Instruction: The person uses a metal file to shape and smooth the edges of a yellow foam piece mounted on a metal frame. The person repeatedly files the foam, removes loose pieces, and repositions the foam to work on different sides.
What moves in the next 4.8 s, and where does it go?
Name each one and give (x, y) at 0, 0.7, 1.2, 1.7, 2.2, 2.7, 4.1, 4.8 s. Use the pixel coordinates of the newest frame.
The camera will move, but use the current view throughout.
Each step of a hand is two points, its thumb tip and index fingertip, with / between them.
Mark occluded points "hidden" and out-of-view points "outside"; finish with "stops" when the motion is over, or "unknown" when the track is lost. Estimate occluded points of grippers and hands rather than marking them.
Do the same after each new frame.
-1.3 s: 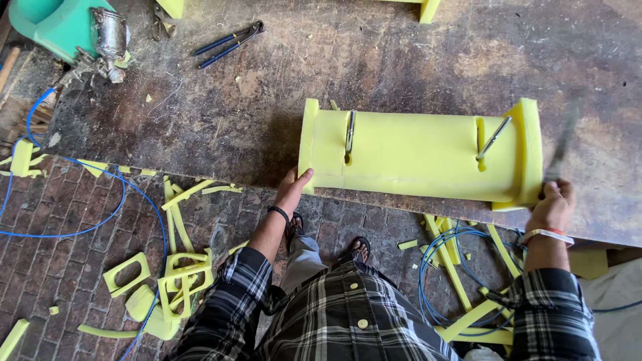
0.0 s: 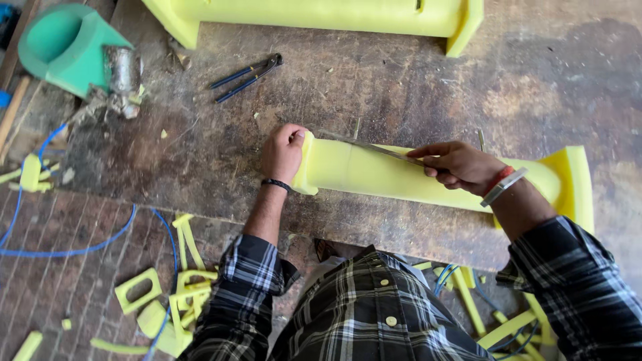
yellow foam piece on metal frame: (431, 180) (422, 177) (422, 178) (427, 178) (425, 174) (418, 169) (422, 173) (427, 169)
long flat metal file: (386, 152) (363, 145) (361, 148) (364, 160) (342, 160) (322, 164) (349, 189) (637, 136)
left hand: (302, 131)/(304, 131) (288, 130)/(287, 130) (290, 130)/(288, 131) (290, 129)/(289, 129) (283, 127)/(280, 126) (285, 165)/(275, 165) (285, 165)/(276, 162) (308, 171)/(301, 166)
right hand: (427, 159)/(411, 157) (399, 145)/(385, 150) (400, 154)/(384, 154) (401, 167)/(386, 159) (388, 170)/(374, 161) (384, 176)/(368, 167) (398, 197)/(368, 190) (580, 201)/(580, 197)

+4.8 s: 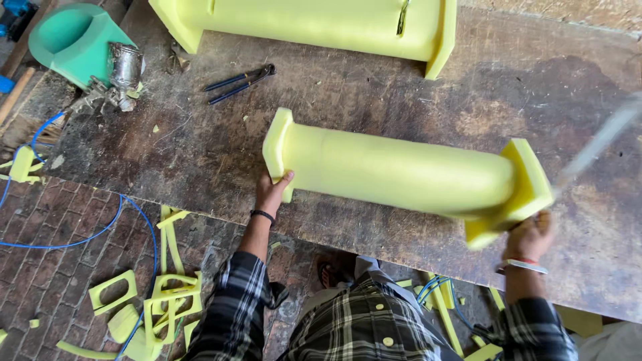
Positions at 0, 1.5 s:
yellow foam piece on metal frame: (403, 174) (374, 225)
long flat metal file: (590, 152) (333, 204)
left hand: (292, 170)/(287, 166) (262, 222)/(252, 213)
right hand: (543, 211)/(543, 208) (365, 212)/(355, 207)

